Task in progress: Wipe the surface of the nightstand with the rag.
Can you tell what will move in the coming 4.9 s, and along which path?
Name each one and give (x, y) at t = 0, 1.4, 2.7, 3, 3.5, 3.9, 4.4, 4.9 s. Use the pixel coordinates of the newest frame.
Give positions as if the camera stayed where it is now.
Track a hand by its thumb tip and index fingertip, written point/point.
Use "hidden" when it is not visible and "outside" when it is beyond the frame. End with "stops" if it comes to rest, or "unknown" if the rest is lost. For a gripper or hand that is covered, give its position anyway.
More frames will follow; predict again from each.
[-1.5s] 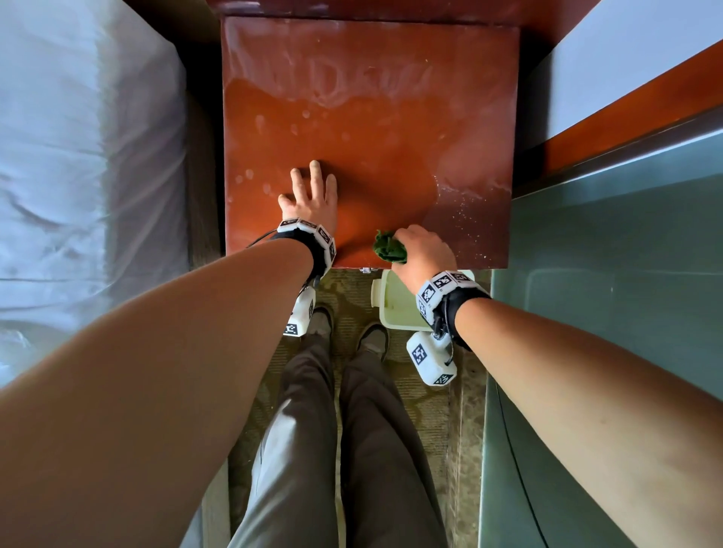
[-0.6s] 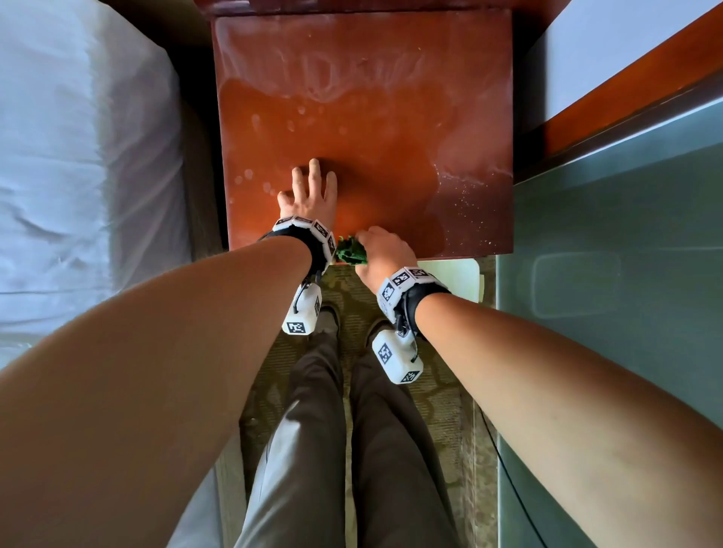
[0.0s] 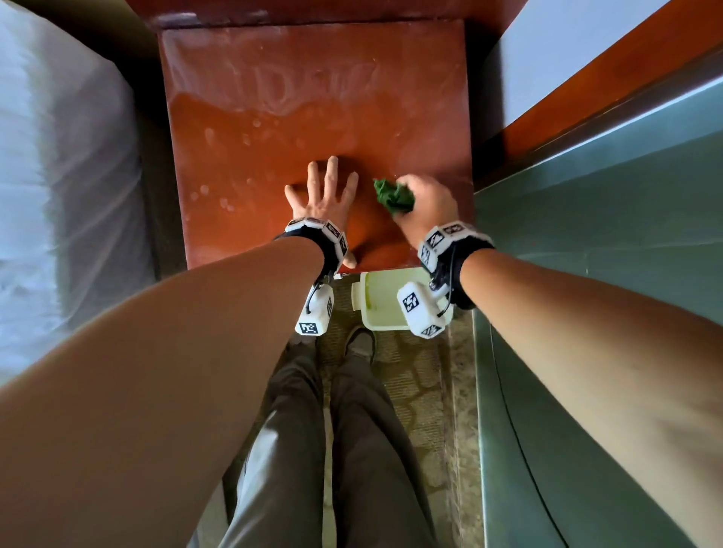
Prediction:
green rag: (394, 197) (407, 183) (447, 224) (440, 226) (387, 252) (491, 241) (414, 238) (459, 215)
left hand: (351, 269)/(348, 174) (351, 267)/(352, 171) (348, 267)/(352, 172) (366, 264)/(377, 185) (362, 254)/(377, 184) (365, 269)/(377, 185) (390, 260)/(385, 166) (391, 258)/(385, 167)
right hand: (397, 207)/(395, 187) (430, 184)/(413, 182) (450, 243)/(457, 228) (441, 244)/(450, 231) (393, 266)/(397, 243) (486, 255)/(497, 247) (419, 254)/(420, 237) (470, 236)/(468, 215)

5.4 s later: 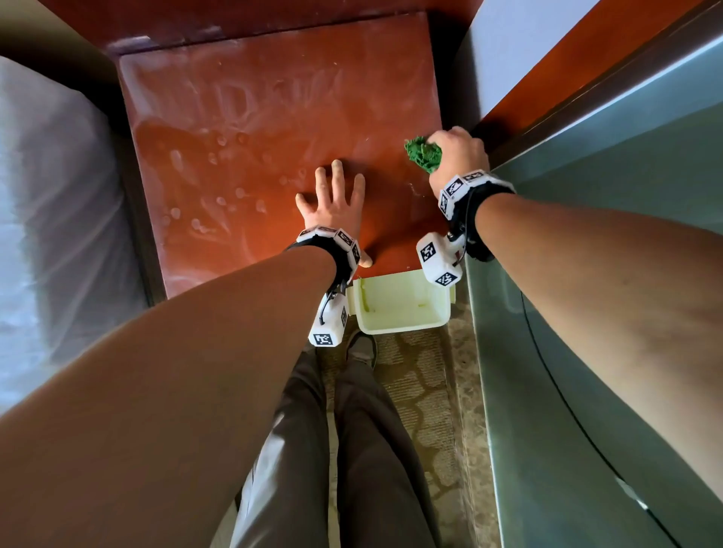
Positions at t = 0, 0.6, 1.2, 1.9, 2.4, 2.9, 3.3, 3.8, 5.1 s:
green rag: (424, 154) (412, 265) (421, 248) (441, 223) (362, 222) (305, 217) (304, 210) (361, 142) (337, 144)
left hand: (370, 267)/(355, 175) (371, 268)/(355, 174) (371, 268)/(356, 175) (365, 261)/(354, 184) (354, 198)/(345, 212) (285, 236)/(284, 218) (281, 228)/(282, 214) (286, 169)/(288, 158) (322, 173)/(306, 83)
right hand: (439, 170)/(429, 145) (440, 266)/(410, 256) (423, 258)/(424, 245) (431, 234)/(444, 220) (349, 217)/(355, 222) (319, 197)/(319, 201) (321, 193)/(321, 199) (374, 144)/(372, 139) (355, 172)/(333, 135)

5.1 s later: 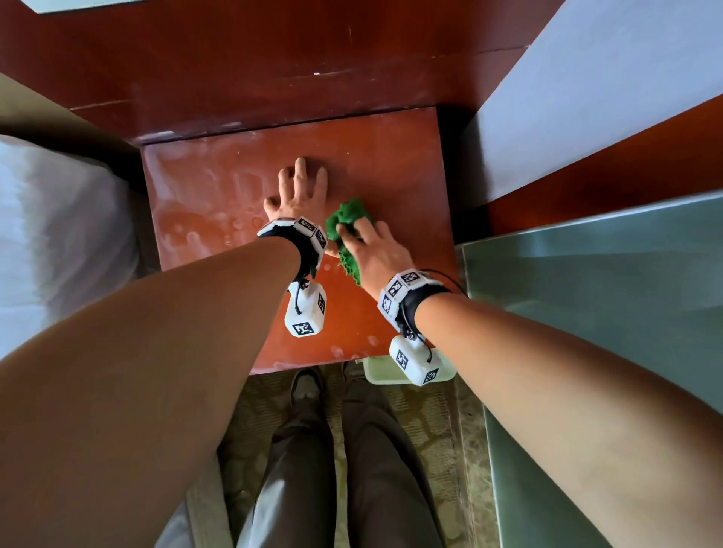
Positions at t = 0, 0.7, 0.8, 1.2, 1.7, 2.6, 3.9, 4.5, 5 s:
green rag: (348, 229) (428, 130) (394, 129) (421, 124) (387, 135) (375, 146) (373, 176) (297, 160) (258, 144)
left hand: (332, 253)/(319, 170) (342, 259)/(320, 171) (342, 259)/(319, 171) (341, 256)/(319, 170) (300, 243)/(273, 159) (270, 256)/(243, 164) (270, 255)/(243, 164) (221, 255)/(182, 168) (220, 255)/(183, 167)
right hand: (365, 256)/(344, 221) (413, 168)/(427, 123) (393, 164)/(391, 120) (423, 161)/(420, 116) (402, 171)/(382, 129) (387, 172)/(368, 133) (373, 193)/(368, 183) (322, 196)/(297, 172) (268, 174)/(248, 145)

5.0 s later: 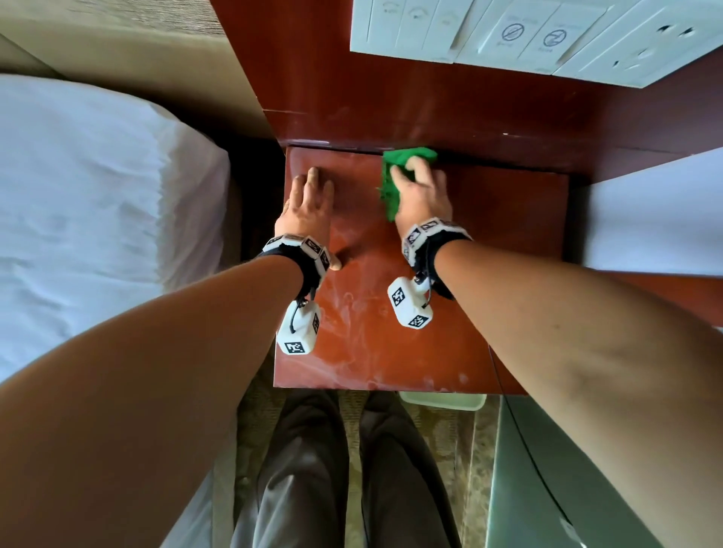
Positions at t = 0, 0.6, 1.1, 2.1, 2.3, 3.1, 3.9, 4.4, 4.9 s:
green rag: (404, 173) (440, 179) (372, 280) (363, 181) (333, 169) (301, 182) (301, 170) (294, 239) (373, 301)
left hand: (340, 270)/(324, 177) (340, 269)/(324, 177) (339, 268)/(324, 177) (326, 312)/(296, 219) (328, 309)/(294, 218) (327, 309)/(293, 217) (328, 357)/(291, 271) (323, 359)/(264, 289) (327, 381)/(275, 314)
right hand: (407, 203)/(392, 171) (447, 214)/(430, 183) (414, 294)/(371, 284) (397, 208)/(357, 190) (369, 189)/(336, 168) (336, 205)/(305, 196) (330, 195)/(298, 176) (336, 260)/(295, 248) (391, 323)/(364, 305)

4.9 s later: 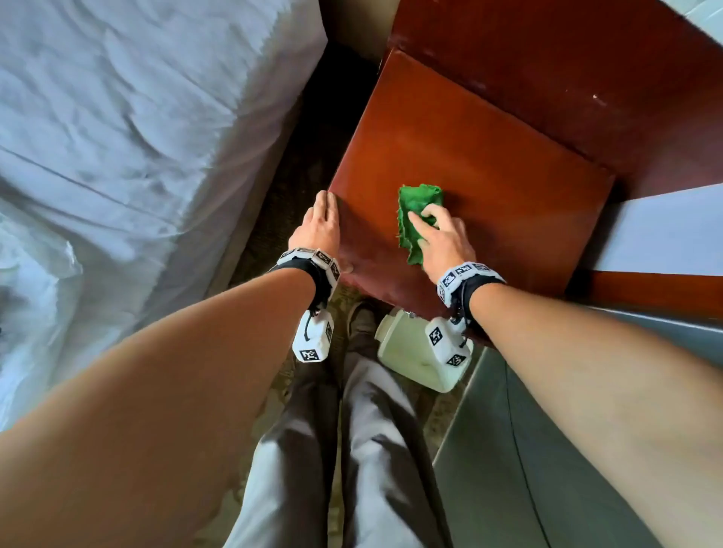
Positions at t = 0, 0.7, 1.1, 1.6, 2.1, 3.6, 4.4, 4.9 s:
green rag: (418, 216) (333, 175) (471, 221) (462, 227) (385, 258) (328, 200) (348, 248) (404, 258)
left hand: (349, 274)/(326, 192) (347, 272)/(325, 195) (348, 275)/(327, 193) (345, 274)/(327, 193) (351, 282)/(324, 211) (354, 246)/(336, 202) (372, 296)/(360, 253) (380, 261)/(375, 225)
right hand: (426, 243)/(408, 217) (341, 203)/(329, 185) (457, 254)/(466, 221) (454, 266)/(453, 227) (404, 289)/(378, 261) (378, 270)/(380, 227) (380, 266)/(379, 225) (406, 274)/(410, 259)

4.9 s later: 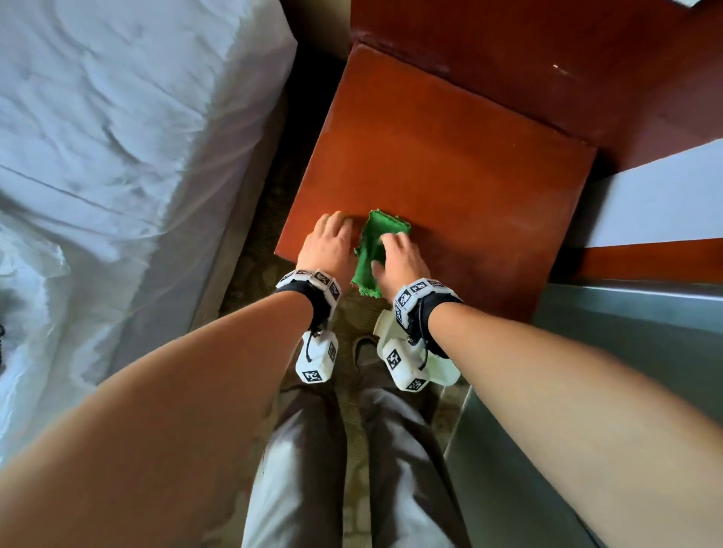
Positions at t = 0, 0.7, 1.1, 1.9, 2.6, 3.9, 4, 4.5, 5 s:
green rag: (378, 245) (367, 242) (489, 281) (422, 280) (449, 250) (568, 209) (561, 226) (526, 311) (439, 276)
left hand: (353, 249)/(348, 214) (334, 254)/(319, 199) (395, 292)/(390, 222) (386, 285)/(390, 222) (416, 296)/(389, 223) (414, 294)/(389, 222) (414, 294)/(390, 223) (417, 294)/(391, 223) (392, 284)/(391, 225)
right hand: (381, 261)/(384, 246) (371, 278)/(360, 246) (481, 314)/(481, 283) (421, 304)/(414, 279) (465, 279)/(446, 257) (556, 235)/(566, 204) (552, 250)/(564, 221) (512, 335)/(529, 306) (435, 298)/(438, 263)

